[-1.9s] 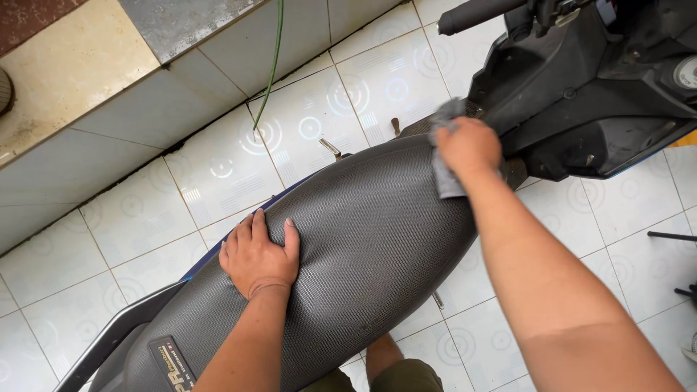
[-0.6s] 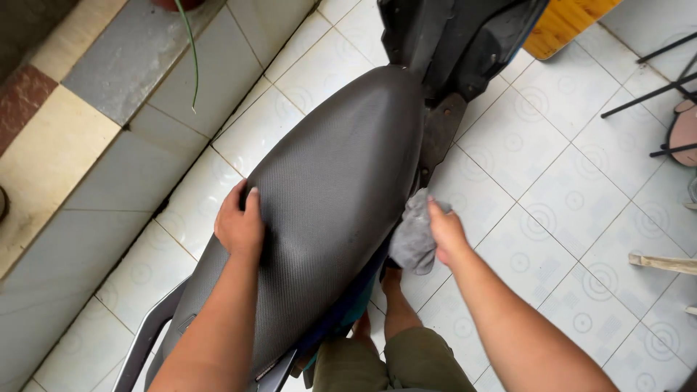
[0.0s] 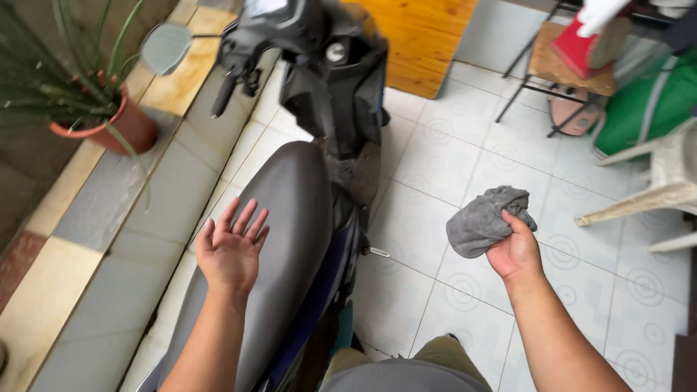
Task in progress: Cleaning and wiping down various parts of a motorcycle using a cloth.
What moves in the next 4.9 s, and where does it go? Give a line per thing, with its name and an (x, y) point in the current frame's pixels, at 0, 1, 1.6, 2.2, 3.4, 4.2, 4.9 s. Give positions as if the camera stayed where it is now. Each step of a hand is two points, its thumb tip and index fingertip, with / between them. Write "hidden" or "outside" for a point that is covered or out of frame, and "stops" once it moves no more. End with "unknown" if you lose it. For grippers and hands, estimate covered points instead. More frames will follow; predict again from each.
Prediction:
gray cloth: (487, 221) outside outside outside outside outside outside
left hand: (209, 221)/(238, 199) outside outside outside/(690, 1) (496, 48)/(479, 62) (383, 23)/(373, 27) outside
right hand: (502, 211)/(493, 200) outside outside outside (549, 2)/(544, 16) outside/(407, 8) outside

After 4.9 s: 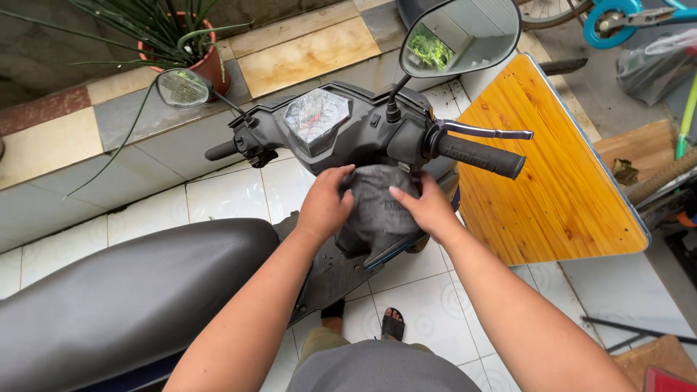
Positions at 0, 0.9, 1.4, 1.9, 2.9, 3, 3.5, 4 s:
gray cloth: (379, 205) (402, 197) (402, 197) (402, 197) hidden hidden hidden hidden
left hand: (350, 193)/(354, 170) (363, 204)/(372, 191) (418, 192)/(457, 215) (509, 256)/(559, 299) outside unknown
right hand: (390, 191)/(396, 176) (456, 225)/(466, 205) outside outside outside outside outside outside

